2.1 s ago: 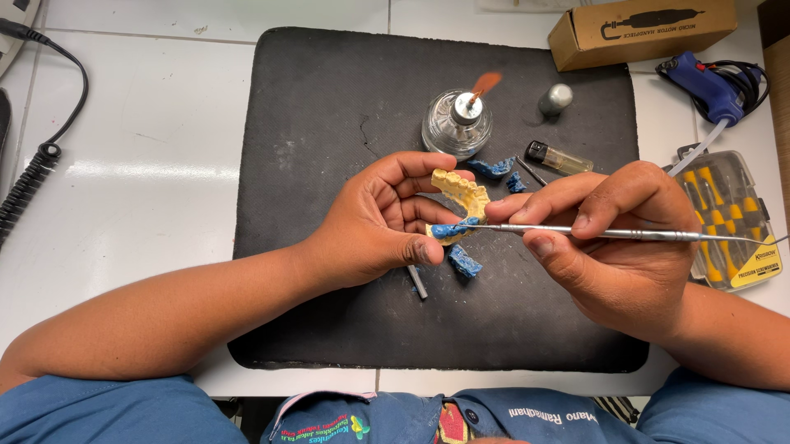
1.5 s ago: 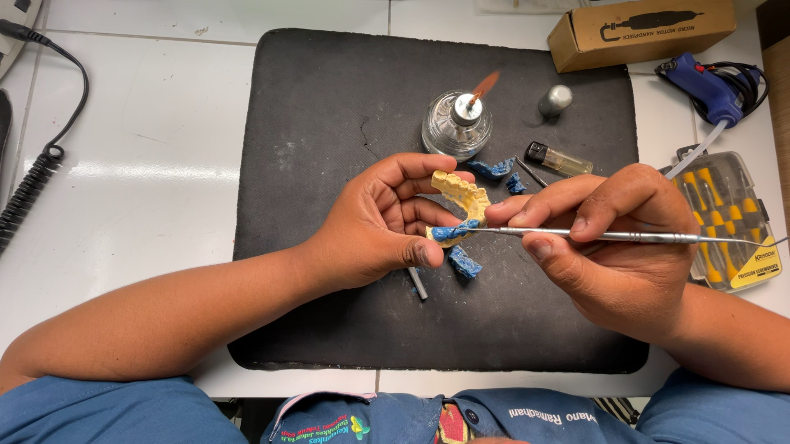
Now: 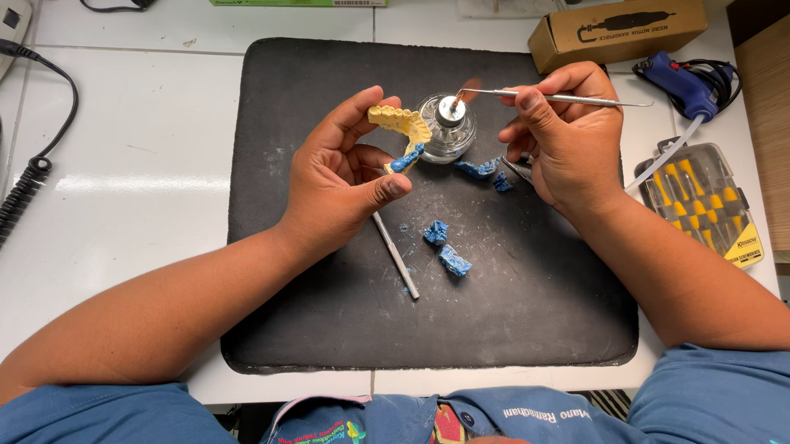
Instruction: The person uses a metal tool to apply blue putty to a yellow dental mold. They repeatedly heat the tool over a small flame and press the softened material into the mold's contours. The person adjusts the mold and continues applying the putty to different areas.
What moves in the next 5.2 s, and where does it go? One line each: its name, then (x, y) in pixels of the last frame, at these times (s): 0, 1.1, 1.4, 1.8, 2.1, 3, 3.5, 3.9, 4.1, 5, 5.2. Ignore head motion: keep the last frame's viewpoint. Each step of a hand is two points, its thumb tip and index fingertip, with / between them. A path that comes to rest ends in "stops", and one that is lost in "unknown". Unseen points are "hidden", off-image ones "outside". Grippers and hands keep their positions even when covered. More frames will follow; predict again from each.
yellow dental mold: (409, 132) (407, 135) (402, 133) (403, 133) (404, 133) (407, 136) (428, 166) (437, 195) stops
double-ended metal wax tool: (553, 97) (562, 100) (567, 133) (513, 189) (508, 188) (577, 96) (566, 154) (574, 209) (574, 212) (575, 223) (574, 223)
left hand: (409, 186)/(381, 94) (406, 187)/(380, 99) (401, 184)/(374, 97) (404, 180)/(374, 95) (402, 181)/(375, 95) (403, 181)/(379, 100) (405, 215)/(406, 128) (413, 239)/(429, 149) stops
right hand: (534, 91)/(547, 86) (536, 95)/(552, 93) (523, 159)/(542, 143) (481, 230)/(498, 218) (477, 229)/(492, 218) (539, 90)/(562, 90) (549, 155)/(574, 143) (525, 211)/(551, 194) (519, 216)/(546, 201) (510, 228)/(540, 211) (509, 229)/(540, 212)

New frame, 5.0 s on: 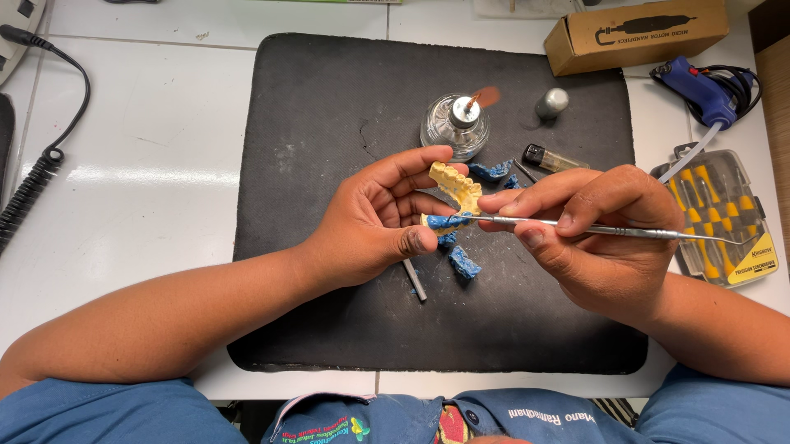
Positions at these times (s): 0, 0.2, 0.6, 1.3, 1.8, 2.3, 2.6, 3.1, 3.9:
yellow dental mold: (458, 196) (458, 195) (460, 195) (472, 211) (476, 222) (463, 209) (458, 219) (462, 236) (461, 239)
double-ended metal wax tool: (602, 229) (602, 229) (604, 227) (539, 214) (534, 221) (529, 212) (523, 208) (519, 205) (517, 206)
left hand: (433, 243)/(450, 153) (433, 243)/(451, 152) (434, 244)/(452, 153) (435, 289)/(447, 166) (437, 298)/(447, 172) (428, 267)/(445, 166) (431, 264)/(446, 182) (435, 303)/(439, 200) (438, 315)/(436, 207)
right hand: (534, 232)/(567, 216) (533, 233)/(566, 217) (538, 230)/(572, 213) (496, 206)/(511, 200) (468, 206)/(489, 194) (472, 199)/(482, 191) (468, 200)/(479, 190) (470, 204)/(480, 191) (468, 207)/(477, 195)

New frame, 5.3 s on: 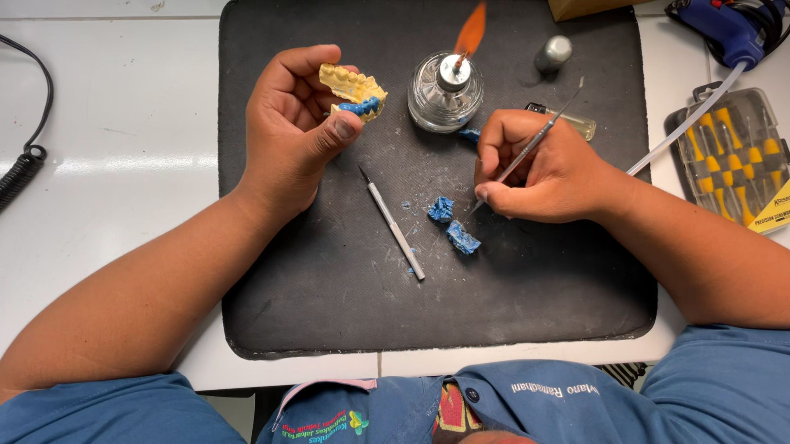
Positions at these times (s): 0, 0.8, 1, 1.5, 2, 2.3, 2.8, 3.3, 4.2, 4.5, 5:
yellow dental mold: (358, 92) (360, 95) (361, 98) (365, 97) (384, 90) (394, 95) (440, 176) (445, 182) (447, 185) (447, 184) (442, 194)
double-ended metal wax tool: (525, 152) (520, 153) (522, 150) (616, 69) (592, 63) (594, 66) (609, 195) (596, 220) (597, 229) (598, 228) (592, 215)
oblong blue putty piece: (463, 238) (461, 239) (439, 233) (436, 240) stops
left hand: (355, 123)/(336, 57) (358, 125)/(342, 60) (358, 128)/(342, 62) (363, 129)/(349, 60) (383, 138)/(361, 48) (390, 149)/(370, 51) (418, 231)/(424, 130) (418, 232)/(431, 136) (418, 238)/(432, 137) (419, 238)/(432, 137) (419, 226)/(433, 156)
right hand: (482, 194)/(493, 174) (475, 197)/(489, 179) (479, 187)/(490, 167) (566, 73)/(575, 55) (548, 58)/(554, 45) (552, 60)/(557, 45) (541, 199)/(566, 176) (522, 225)/(557, 205) (519, 235)/(546, 217) (522, 233)/(549, 215) (530, 221)/(558, 202)

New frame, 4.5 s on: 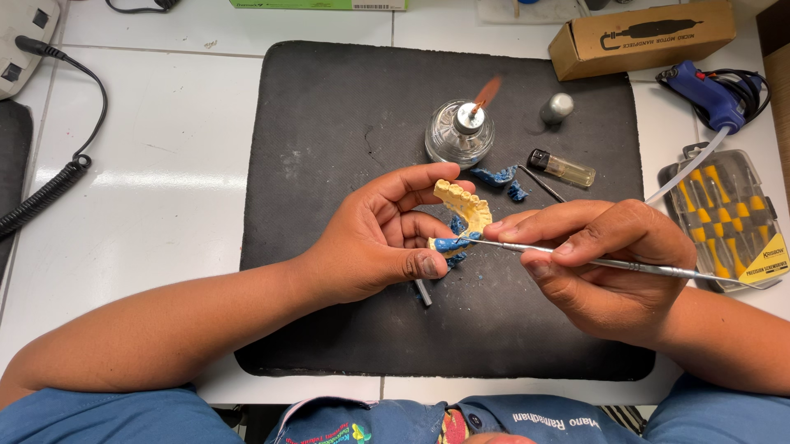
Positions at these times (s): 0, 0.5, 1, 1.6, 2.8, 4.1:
yellow dental mold: (467, 213) (461, 222) (455, 233) (456, 232) (478, 238) (464, 220)
double-ended metal wax tool: (605, 261) (600, 250) (599, 247) (599, 250) (628, 286) (614, 245)
left hand: (439, 261)/(455, 170) (440, 250)/(453, 187) (439, 232)/(450, 211) (440, 238)/(450, 210) (446, 299)/(465, 196) (450, 291)/(438, 186)
right hand: (534, 262)/(561, 247) (542, 252)/(569, 236) (542, 248)/(567, 232) (540, 251)/(568, 232) (575, 282)/(600, 264) (588, 256)/(614, 234)

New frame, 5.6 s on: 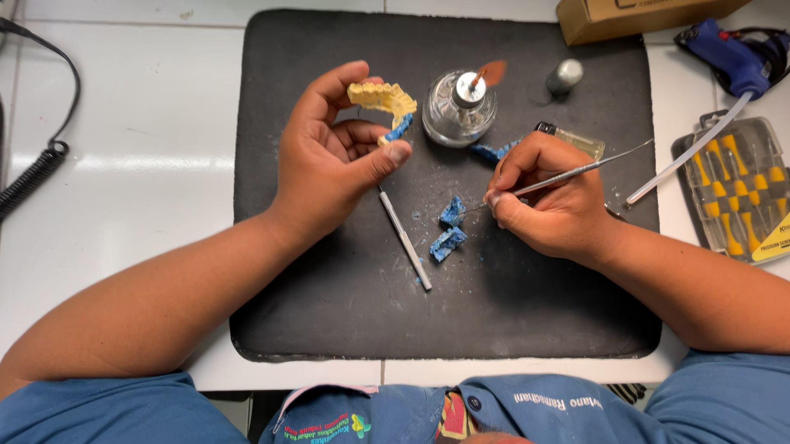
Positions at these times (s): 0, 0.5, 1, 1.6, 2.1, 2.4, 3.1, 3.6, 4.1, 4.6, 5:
yellow dental mold: (391, 106) (399, 108) (401, 111) (403, 114) (404, 114) (404, 114) (406, 116) (361, 78) (355, 69) (380, 78) (396, 93)
double-ended metal wax tool: (562, 176) (539, 209) (527, 200) (542, 206) (539, 227) (535, 228) (557, 180) (480, 267) (488, 211) (591, 118) (573, 93)
oblong blue putty piece: (447, 243) (447, 243) (447, 243) (442, 242) (451, 244) (452, 245) (462, 259) (456, 266) (459, 204) (455, 198) (455, 198)
rounded blue putty lump: (452, 212) (452, 212) (452, 212) (453, 219) (508, 170) stops
left hand: (401, 149)/(368, 70) (409, 150)/(379, 74) (410, 153)/(383, 76) (411, 157)/(384, 80) (413, 157)/(388, 79) (414, 159)/(386, 80) (415, 161)/(388, 83) (378, 113)/(337, 50) (368, 97)/(330, 40) (390, 111)/(348, 40) (403, 126)/(373, 61)
right hand: (494, 198)/(508, 184) (488, 231)/(492, 225) (481, 229)/(484, 221) (488, 229)/(492, 210) (488, 247)/(486, 235) (484, 249)/(482, 240) (497, 207)/(502, 200) (459, 278)/(478, 267) (459, 216)/(471, 208) (572, 115)/(586, 89) (548, 100)/(553, 82)

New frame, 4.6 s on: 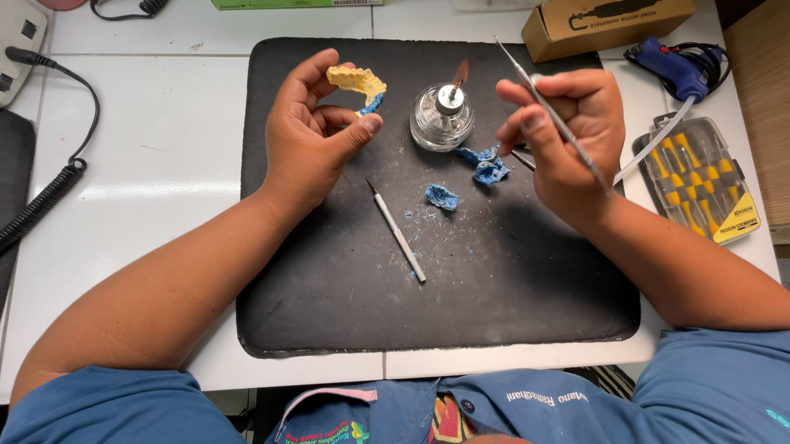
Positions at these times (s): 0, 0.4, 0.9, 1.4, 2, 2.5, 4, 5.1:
yellow dental mold: (363, 88) (378, 101) (388, 110) (407, 134) (437, 180) (441, 187) (445, 194) (446, 202)
double-ended metal wax tool: (553, 117) (538, 97) (539, 99) (555, 92) (580, 187) (576, 211) (570, 228) (575, 209)
left hand: (373, 118)/(332, 54) (386, 131)/(356, 73) (393, 156)/(364, 77) (409, 186)/(384, 102) (415, 238)/(419, 144) (416, 242)/(429, 152) (422, 248)/(434, 159) (428, 238)/(436, 175)
right hand: (537, 115)/(547, 92) (516, 104)/(520, 88) (513, 104)/(517, 87) (538, 93)/(534, 87) (535, 190)/(544, 176) (518, 217)/(532, 192) (511, 230)/(523, 211) (534, 212)/(544, 187)

